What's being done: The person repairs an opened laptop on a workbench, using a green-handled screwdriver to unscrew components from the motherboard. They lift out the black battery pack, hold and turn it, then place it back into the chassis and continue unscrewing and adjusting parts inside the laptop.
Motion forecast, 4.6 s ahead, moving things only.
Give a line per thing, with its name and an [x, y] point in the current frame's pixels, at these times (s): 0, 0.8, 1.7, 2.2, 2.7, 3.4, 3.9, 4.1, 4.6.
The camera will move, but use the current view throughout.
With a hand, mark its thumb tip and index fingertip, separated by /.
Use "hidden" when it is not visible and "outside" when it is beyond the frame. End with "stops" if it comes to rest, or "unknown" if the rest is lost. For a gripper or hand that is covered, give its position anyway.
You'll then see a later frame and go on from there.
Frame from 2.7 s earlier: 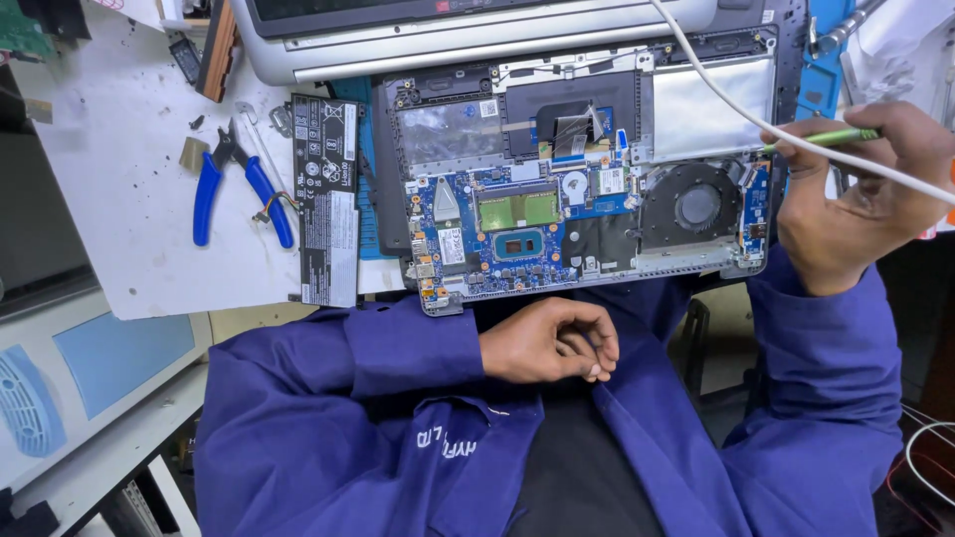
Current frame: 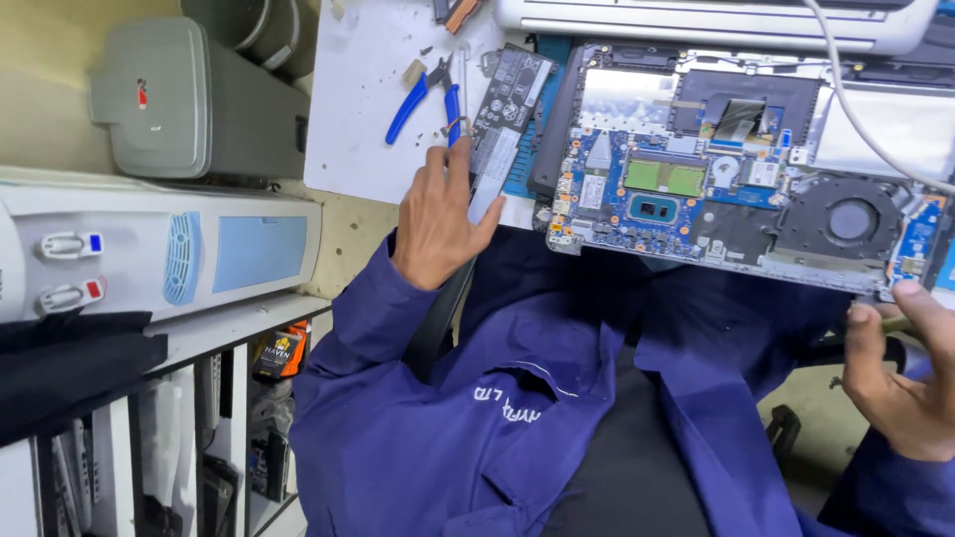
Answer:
black laptop battery pack: [503, 131] [552, 121] [665, 206] [680, 202] [673, 276] [705, 149] [698, 109] stops
green-handled screwdriver: hidden [832, 397] [748, 311] [733, 302] [748, 310] [792, 197] [763, 149] [766, 153] [855, 211]
left hand: [500, 195]/[468, 139] [527, 231]/[431, 207] [648, 266]/[616, 229] [636, 256]/[621, 227] [628, 333]/[654, 289] [660, 314]/[675, 315] [662, 308]/[672, 309] [659, 309]/[671, 309] [578, 122]/[569, 65]

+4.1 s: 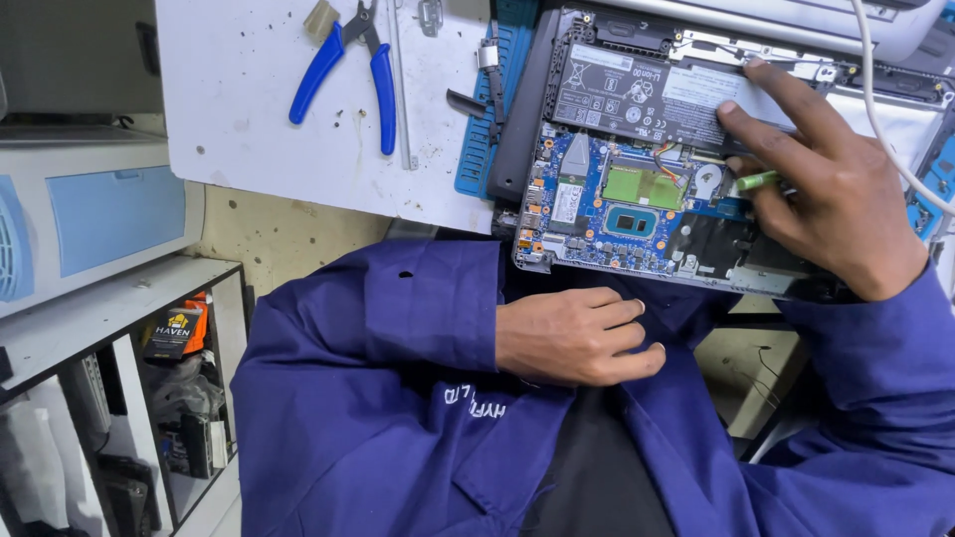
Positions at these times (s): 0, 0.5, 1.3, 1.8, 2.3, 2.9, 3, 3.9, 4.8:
green-handled screwdriver: [758, 180] [831, 248] [810, 258] [807, 234] [814, 225] [826, 227] [823, 229] [821, 237] [909, 132]
left hand: [644, 353]/[655, 352] [567, 141]/[567, 74] [549, 114]/[570, 82] [580, 95]/[583, 73] [572, 106]/[583, 79] [577, 104]/[584, 80] [577, 103]/[583, 81] [593, 122]/[594, 85] [746, 158]/[754, 72]
right hand: [784, 173]/[730, 114] [839, 232]/[807, 170] [811, 231]/[781, 182] [828, 200]/[775, 167] [845, 194]/[787, 156] [835, 187]/[794, 152] [835, 187]/[796, 153] [848, 202]/[805, 167] [884, 122]/[873, 113]

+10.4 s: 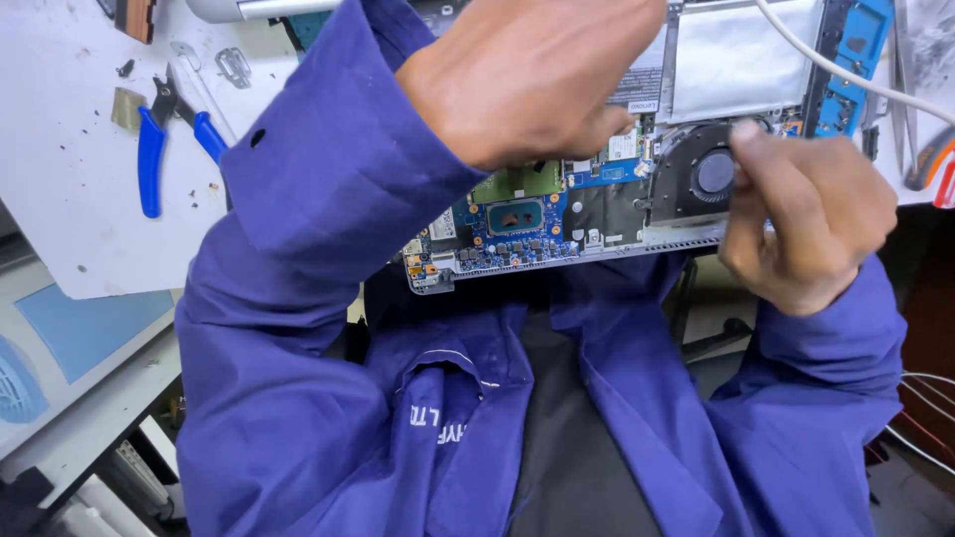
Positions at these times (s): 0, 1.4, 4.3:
left hand: [602, 114]/[593, 66] [597, 71]/[624, 39] [687, 116]/[719, 85]
right hand: [785, 173]/[745, 132] [711, 76]/[685, 64] [744, 95]/[707, 70]

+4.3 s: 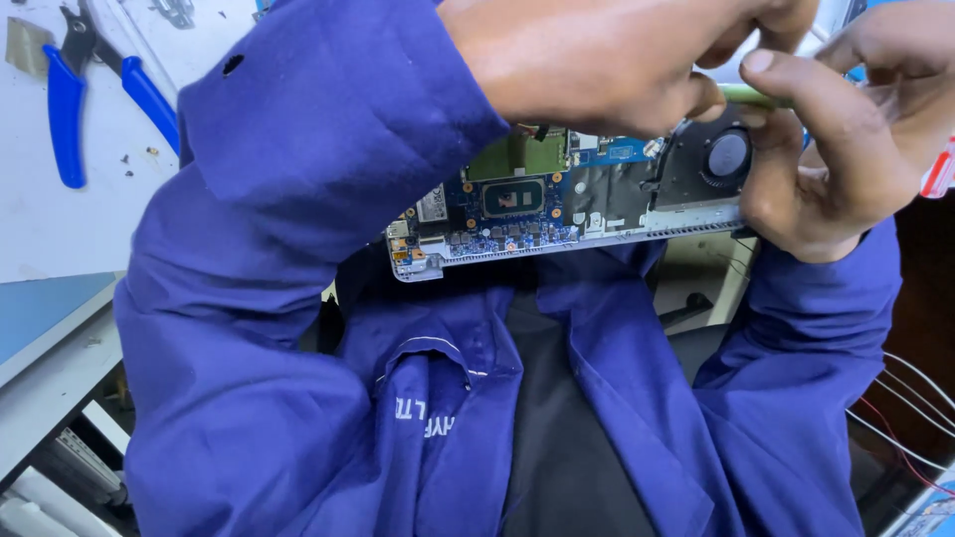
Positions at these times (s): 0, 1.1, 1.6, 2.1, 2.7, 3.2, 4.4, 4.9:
green-handled screwdriver: [746, 94] [762, 81] [798, 92] [851, 77] [930, 100] [842, 30] outside hidden
left hand: [722, 106]/[769, 73] [720, 116]/[758, 45] [738, 111]/[737, 68] [672, 24]/outside [703, 56]/[712, 54] unknown
right hand: [791, 86]/[758, 56] [794, 70]/[800, 61] [775, 102]/[839, 55] [845, 78]/[925, 40] [951, 113]/outside [873, 33]/[920, 41] outside [776, 30]/outside

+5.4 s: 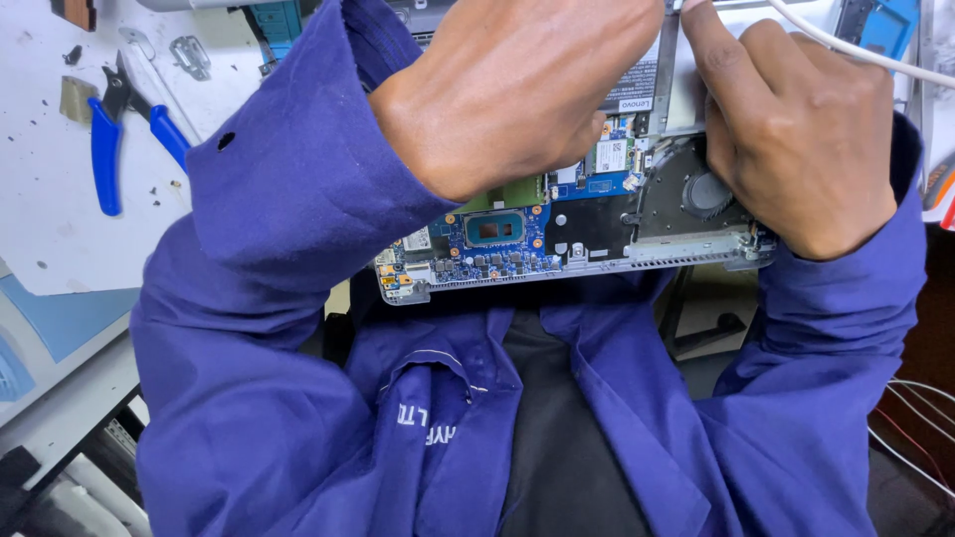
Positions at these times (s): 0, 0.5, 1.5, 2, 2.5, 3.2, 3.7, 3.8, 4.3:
right hand: [722, 68]/[697, 5] [725, 69]/[698, 2] [719, 64]/outside [722, 67]/outside [735, 81]/outside [739, 79]/outside [735, 116]/[695, 72] [726, 142]/[685, 113] [698, 159]/[670, 115]

